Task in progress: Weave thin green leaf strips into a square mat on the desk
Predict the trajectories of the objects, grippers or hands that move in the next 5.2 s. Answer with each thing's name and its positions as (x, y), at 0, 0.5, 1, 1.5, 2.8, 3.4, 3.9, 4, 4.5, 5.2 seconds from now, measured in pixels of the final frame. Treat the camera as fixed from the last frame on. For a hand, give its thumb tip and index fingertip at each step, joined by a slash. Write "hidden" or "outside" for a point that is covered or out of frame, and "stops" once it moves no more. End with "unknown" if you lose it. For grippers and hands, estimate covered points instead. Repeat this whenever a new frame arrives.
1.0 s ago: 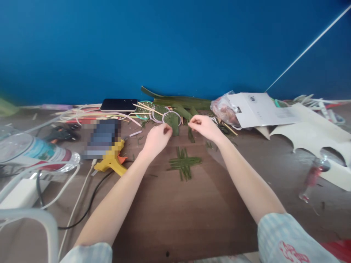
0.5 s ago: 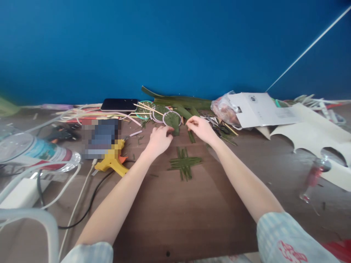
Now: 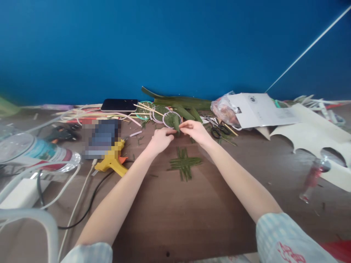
right hand: (181, 130)/(180, 128) (178, 132)/(179, 127) (178, 131)/(181, 131) (183, 133)/(181, 134) (179, 128)/(181, 132) (180, 130)/(181, 131) (186, 127)/(185, 128) (189, 127)/(188, 128) (190, 131)/(190, 124) (181, 132)/(183, 134)

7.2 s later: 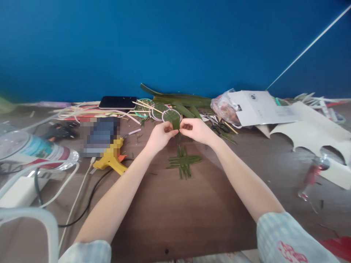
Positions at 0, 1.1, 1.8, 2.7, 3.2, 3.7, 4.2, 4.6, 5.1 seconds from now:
right hand: (183, 131)/(184, 133) (188, 126)/(187, 127) (182, 133)/(184, 135) (189, 130)/(191, 129) (181, 132)/(183, 134) (183, 134)/(185, 135) (191, 130)/(192, 131) (185, 130)/(187, 131) (182, 134)/(185, 135)

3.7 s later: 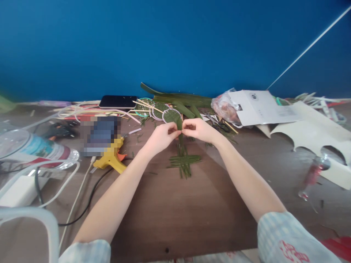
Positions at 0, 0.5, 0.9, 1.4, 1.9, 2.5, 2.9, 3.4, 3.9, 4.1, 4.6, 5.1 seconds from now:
small green leaf piece: (180, 129) (180, 129) (179, 130) (181, 130) (182, 129) (179, 128) (189, 128) hidden hidden hidden hidden hidden
wide green leaf piece: (184, 110) (184, 110) (184, 110) (184, 110) (184, 110) (184, 110) (184, 110) (186, 108) (164, 115) (165, 117) (173, 125) (174, 128)
left hand: (180, 132)/(176, 137) (181, 131)/(176, 136) (180, 132)/(176, 135) (181, 133)/(177, 137) (182, 132)/(179, 136) (180, 132)/(177, 136) (178, 132)/(177, 136) (175, 130)/(175, 134) (171, 117)/(169, 114) (172, 122)/(170, 117) (175, 129)/(176, 123) (177, 129)/(176, 124)
right hand: (183, 133)/(186, 134) (191, 130)/(193, 131) (186, 129)/(187, 130) (182, 134)/(185, 134) (189, 129)/(191, 130) (181, 128)/(184, 129) (191, 122)/(190, 122) (194, 116)/(191, 111) (179, 124)/(176, 122) (177, 124)/(179, 124) (180, 126)/(180, 127) (181, 129)/(182, 130)

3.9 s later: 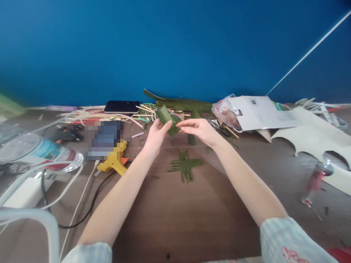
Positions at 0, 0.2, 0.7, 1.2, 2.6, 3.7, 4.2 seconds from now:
wide green leaf piece: (167, 121) (168, 123) (176, 130) (176, 133) stops
left hand: (173, 122)/(171, 119) (175, 127)/(172, 121) (177, 134)/(178, 127) (179, 134)/(178, 128) (178, 133)/(179, 132) (177, 130)/(176, 129) (177, 133)/(177, 132)
right hand: (182, 129)/(178, 127) (179, 129)/(181, 128) (182, 131)/(182, 131) (183, 133)/(184, 134) (182, 134)/(184, 136) (192, 133)/(192, 133) (186, 131)/(186, 133)

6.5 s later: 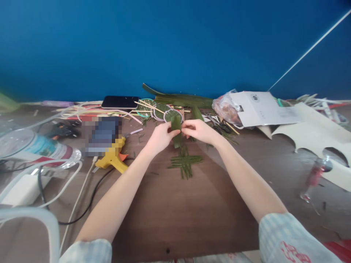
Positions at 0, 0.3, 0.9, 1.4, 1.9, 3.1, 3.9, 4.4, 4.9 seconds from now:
left hand: (179, 132)/(179, 131) (179, 132)/(179, 132) (179, 133)/(180, 131) (183, 134)/(184, 134) (179, 133)/(177, 131) (179, 132)/(180, 130) (178, 128)/(176, 129) (175, 129)/(175, 131) (164, 127)/(170, 128)
right hand: (183, 132)/(183, 134) (183, 133)/(184, 135) (184, 133)/(186, 135) (189, 130)/(190, 131) (193, 129)/(194, 128) (184, 133)/(187, 135) (193, 129)/(195, 130) (185, 127)/(186, 130) (183, 129)/(186, 132)

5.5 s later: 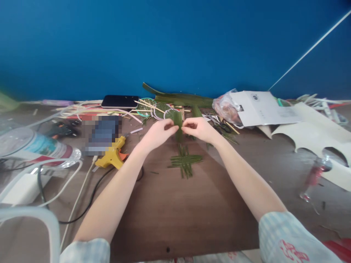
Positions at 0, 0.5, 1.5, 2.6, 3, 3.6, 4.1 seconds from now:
left hand: (175, 128)/(176, 129) (180, 131)/(182, 128) (180, 131)/(174, 134) (179, 131)/(176, 133) (180, 132)/(173, 136) stops
right hand: (182, 130)/(184, 133) (184, 130)/(186, 132) (181, 131)/(184, 133) (192, 124)/(192, 123) (182, 133)/(183, 135) (184, 133)/(187, 137) (190, 128)/(193, 131)

